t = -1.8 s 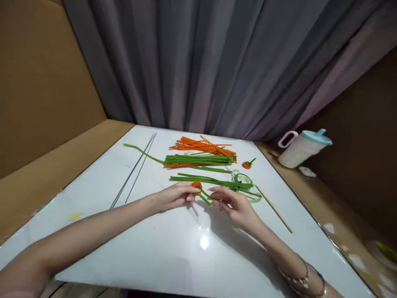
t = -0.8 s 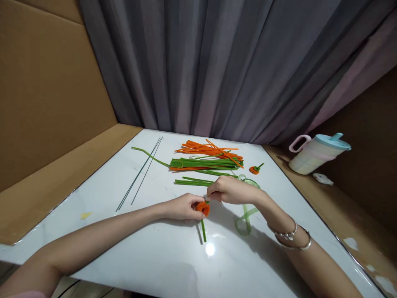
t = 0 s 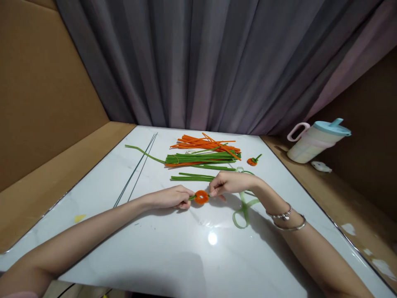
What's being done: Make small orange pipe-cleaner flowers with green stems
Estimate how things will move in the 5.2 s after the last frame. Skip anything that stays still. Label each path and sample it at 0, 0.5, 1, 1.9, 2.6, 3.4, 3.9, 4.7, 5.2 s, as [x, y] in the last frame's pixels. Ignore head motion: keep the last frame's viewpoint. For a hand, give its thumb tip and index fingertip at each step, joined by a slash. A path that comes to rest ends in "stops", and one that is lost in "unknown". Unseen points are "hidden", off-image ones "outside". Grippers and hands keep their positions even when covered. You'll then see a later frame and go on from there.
orange pipe-cleaner flower with long green stem: [201, 197] [201, 194] [197, 199] [193, 194] [191, 197] [194, 204] [189, 186] [189, 180] [189, 181]
left hand: [189, 202]/[188, 203] [197, 194]/[187, 205] [198, 197]/[200, 199] [192, 192]/[196, 199] [190, 197]/[192, 197] [196, 204]/[196, 216] [193, 185]/[202, 201] [191, 181]/[195, 182] [194, 182]/[194, 184]
right hand: [212, 195]/[220, 202] [212, 192]/[216, 200] [213, 192]/[212, 201] [207, 193]/[213, 201] [199, 200]/[198, 204] [204, 200]/[194, 200] [191, 191]/[189, 187] [192, 185]/[191, 177] [200, 188]/[199, 192]

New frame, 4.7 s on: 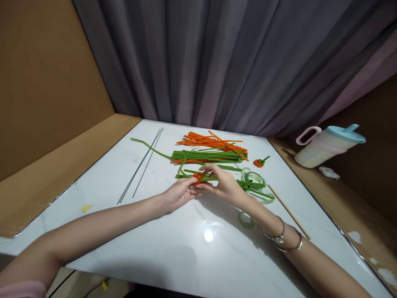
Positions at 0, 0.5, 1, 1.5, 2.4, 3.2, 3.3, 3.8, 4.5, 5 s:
orange pipe-cleaner flower with long green stem: [197, 178] [197, 178] [197, 181] [196, 178] [197, 175] [197, 178] [199, 179] [200, 183] [199, 182] [202, 187]
left hand: [199, 179]/[202, 180] [202, 180]/[202, 182] [201, 181]/[205, 181] [200, 180]/[202, 182] [206, 178]/[204, 185] [207, 178]/[198, 189] [208, 179]/[199, 190] [205, 182]/[201, 188] [203, 185]/[199, 186] [203, 190]/[195, 190]
right hand: [201, 183]/[200, 174] [208, 186]/[206, 190] [206, 186]/[203, 187] [205, 185]/[204, 190] [209, 180]/[203, 185] [217, 180]/[208, 184] [216, 178]/[209, 186] [207, 181]/[207, 174] [208, 183]/[201, 188] [214, 182]/[207, 191]

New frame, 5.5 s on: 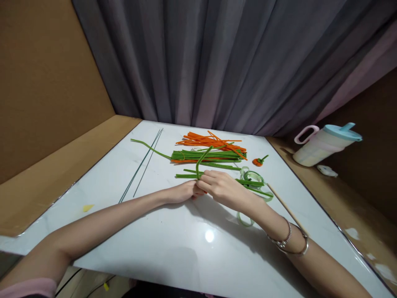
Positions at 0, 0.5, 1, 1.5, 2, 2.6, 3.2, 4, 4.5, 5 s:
orange pipe-cleaner flower with long green stem: [200, 188] [198, 178] [198, 182] [201, 179] [207, 182] [208, 185] [207, 188] [207, 199] [208, 190] [210, 192]
left hand: [203, 194]/[196, 191] [199, 174]/[203, 179] [200, 169]/[207, 176] [195, 164]/[206, 166] [200, 174]/[208, 176] [210, 189]/[216, 195] [199, 185]/[199, 196] [201, 196]/[200, 207] [206, 186]/[205, 196] [209, 193]/[211, 187]
right hand: [204, 184]/[205, 194] [204, 183]/[213, 183] [205, 177]/[211, 185] [214, 191]/[209, 194] [228, 186]/[220, 190] [231, 182]/[229, 189] [238, 184]/[234, 200] [228, 191]/[233, 203] [217, 188]/[221, 193] [207, 204]/[204, 192]

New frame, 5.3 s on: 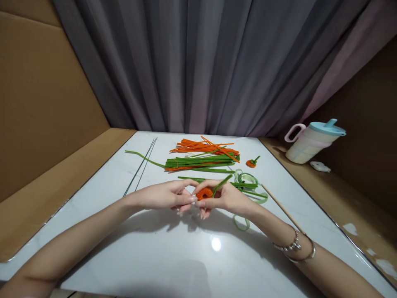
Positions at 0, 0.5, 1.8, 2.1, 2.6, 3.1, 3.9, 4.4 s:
orange pipe-cleaner flower with long green stem: [204, 195] [202, 199] [201, 203] [199, 192] [199, 194] [195, 194] stops
left hand: [199, 199]/[206, 194] [188, 201]/[201, 193] [186, 203]/[185, 214] [191, 197]/[184, 204] [188, 199]/[183, 207] [196, 197]/[196, 194] stops
right hand: [199, 205]/[195, 197] [199, 204]/[197, 202] [198, 210]/[197, 202] [198, 193]/[197, 194] [198, 193]/[201, 197] [196, 195]/[200, 190] [194, 194]/[200, 193] [196, 195]/[197, 195]

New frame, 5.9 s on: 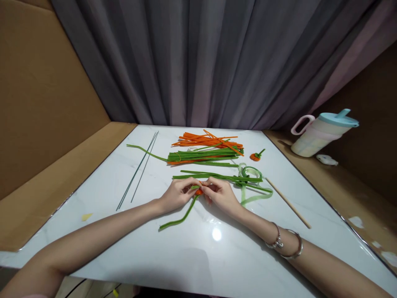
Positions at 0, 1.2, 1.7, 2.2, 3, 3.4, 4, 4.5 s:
orange pipe-cleaner flower with long green stem: [199, 190] [201, 187] [200, 198] [200, 200] [199, 201] [197, 201] [196, 203] [195, 204]
left hand: [198, 188]/[201, 188] [196, 185]/[197, 190] [193, 194]/[198, 199] [189, 197]/[197, 201] [193, 197]/[197, 200] [190, 198]/[198, 201] [189, 198]/[195, 204] [188, 199]/[193, 204]
right hand: [202, 187]/[204, 193] [199, 188]/[200, 183] [205, 198]/[205, 196] [206, 198]/[207, 198] [206, 199]/[204, 203] [205, 199]/[203, 199] [203, 200]/[201, 203] [204, 201]/[203, 206]

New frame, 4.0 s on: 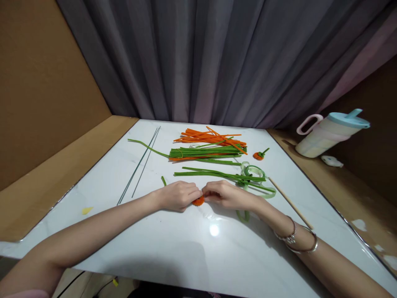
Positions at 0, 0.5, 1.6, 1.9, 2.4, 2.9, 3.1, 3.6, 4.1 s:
orange pipe-cleaner flower with long green stem: [198, 200] [197, 202] [197, 193] [202, 175] [200, 179] [198, 182] [196, 184] [199, 180] [199, 181]
left hand: [191, 196]/[197, 201] [190, 196]/[195, 202] [184, 172]/[190, 172] [192, 179]/[186, 189] [197, 172]/[204, 178] [198, 171]/[201, 182] [199, 172]/[197, 184] [199, 179]/[202, 184] [200, 180]/[201, 181]
right hand: [205, 198]/[202, 200] [206, 199]/[205, 204] [206, 193]/[203, 193] [209, 179]/[209, 180] [202, 184]/[205, 185] [207, 179]/[206, 179] [204, 187]/[201, 186] [208, 185]/[207, 194] [212, 187]/[203, 193]

